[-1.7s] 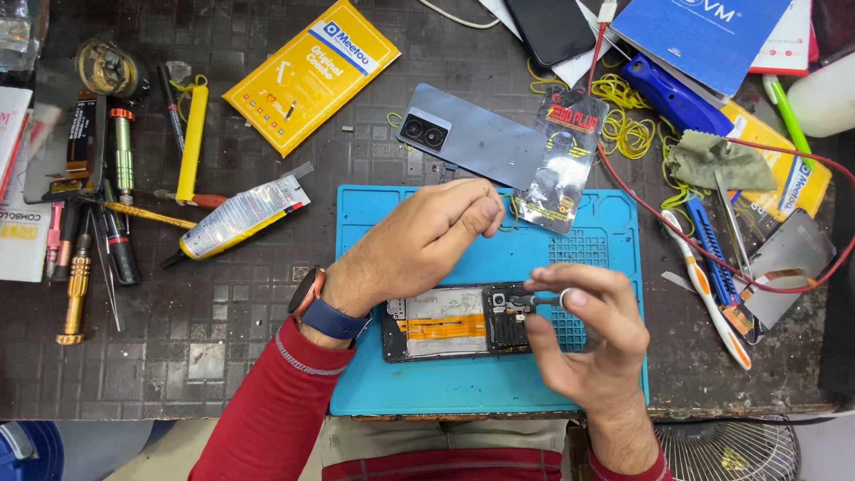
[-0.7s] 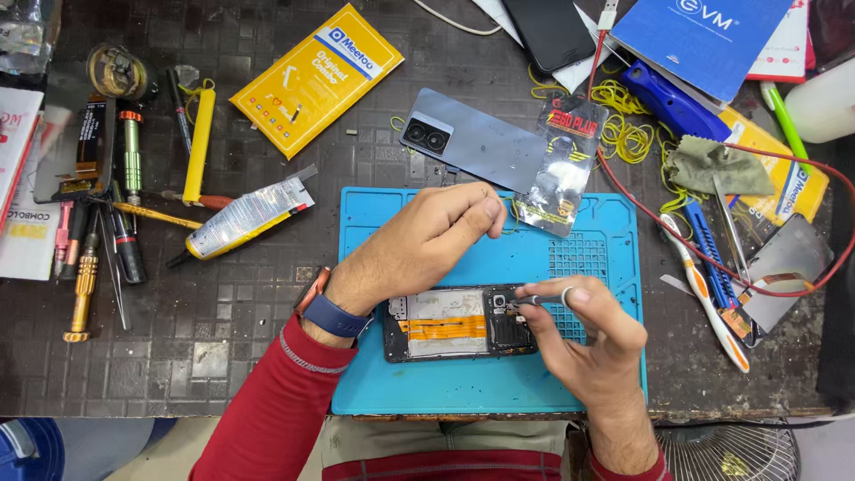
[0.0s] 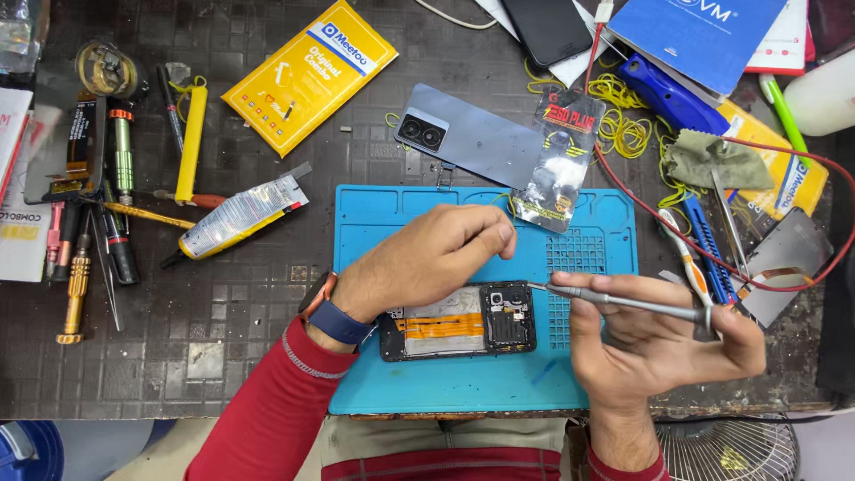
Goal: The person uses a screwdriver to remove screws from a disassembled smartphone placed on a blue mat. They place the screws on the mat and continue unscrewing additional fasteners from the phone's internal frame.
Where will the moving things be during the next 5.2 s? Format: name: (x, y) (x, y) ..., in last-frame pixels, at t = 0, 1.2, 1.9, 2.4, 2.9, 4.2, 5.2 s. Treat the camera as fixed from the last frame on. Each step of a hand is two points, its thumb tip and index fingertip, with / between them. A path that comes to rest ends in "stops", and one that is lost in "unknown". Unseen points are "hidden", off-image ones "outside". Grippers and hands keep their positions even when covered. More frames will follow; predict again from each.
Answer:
silver precision screwdriver: (621, 302) (614, 299) (586, 293) (569, 283) (572, 287) (573, 284) (583, 277)
left hand: (506, 233)/(503, 253) (522, 265)/(512, 278) (511, 231)/(516, 254) (503, 225)/(508, 249) (457, 179)/(470, 200) (454, 214)/(446, 207) (484, 192)/(493, 211)
right hand: (578, 284)/(687, 306) (578, 280)/(685, 306) (558, 296)/(626, 280) (551, 293)/(607, 267) (543, 292)/(615, 274) (561, 296)/(612, 270) (561, 290)/(625, 259)

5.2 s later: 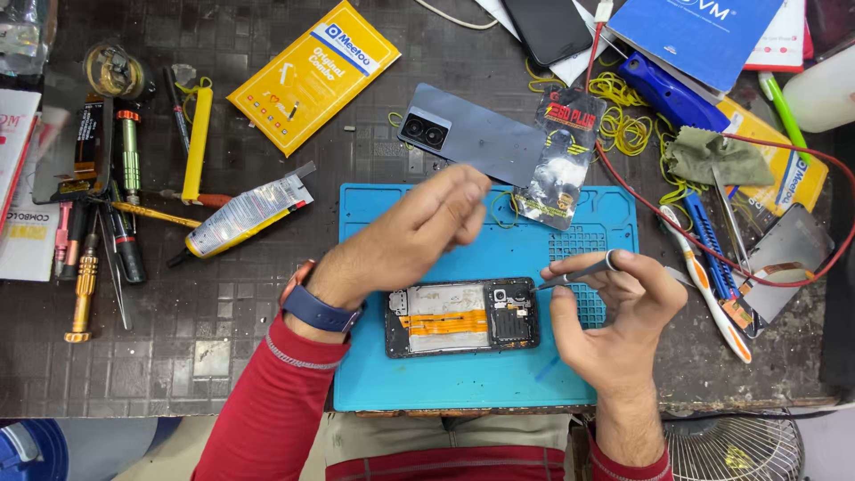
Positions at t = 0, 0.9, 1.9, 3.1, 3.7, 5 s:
silver precision screwdriver: (580, 273) (627, 310) (626, 310) (640, 307) (637, 288) (609, 326)
left hand: (480, 189)/(490, 208) (540, 244)/(552, 271) (546, 245)/(555, 274) (493, 184)/(533, 225) (372, 110)/(444, 158) (381, 112)/(446, 157)
right hand: (558, 286)/(620, 255) (614, 288)/(688, 333) (613, 289)/(693, 338) (609, 285)/(720, 309) (606, 289)/(732, 275) (613, 331)/(679, 313)

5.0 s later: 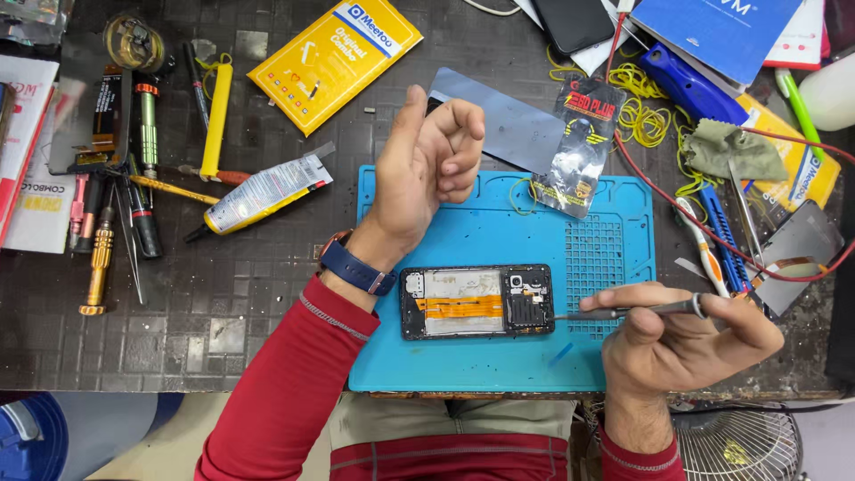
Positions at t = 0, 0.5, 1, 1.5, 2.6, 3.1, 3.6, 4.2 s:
silver precision screwdriver: (633, 311) (615, 313) (465, 245) (445, 263) (414, 272) stops
left hand: (411, 86)/(474, 136) (394, 81)/(466, 130) (392, 80)/(461, 128) (384, 72)/(448, 118) (368, 68)/(438, 113) (378, 65)/(443, 113) (373, 63)/(441, 111) (371, 65)/(439, 114)
right hand: (638, 316)/(705, 300) (610, 313)/(679, 304) (454, 246)/(488, 220) (432, 272)/(455, 236) (411, 297)/(416, 267) (406, 292)/(418, 269) (420, 297)/(423, 270) (408, 297)/(412, 265)

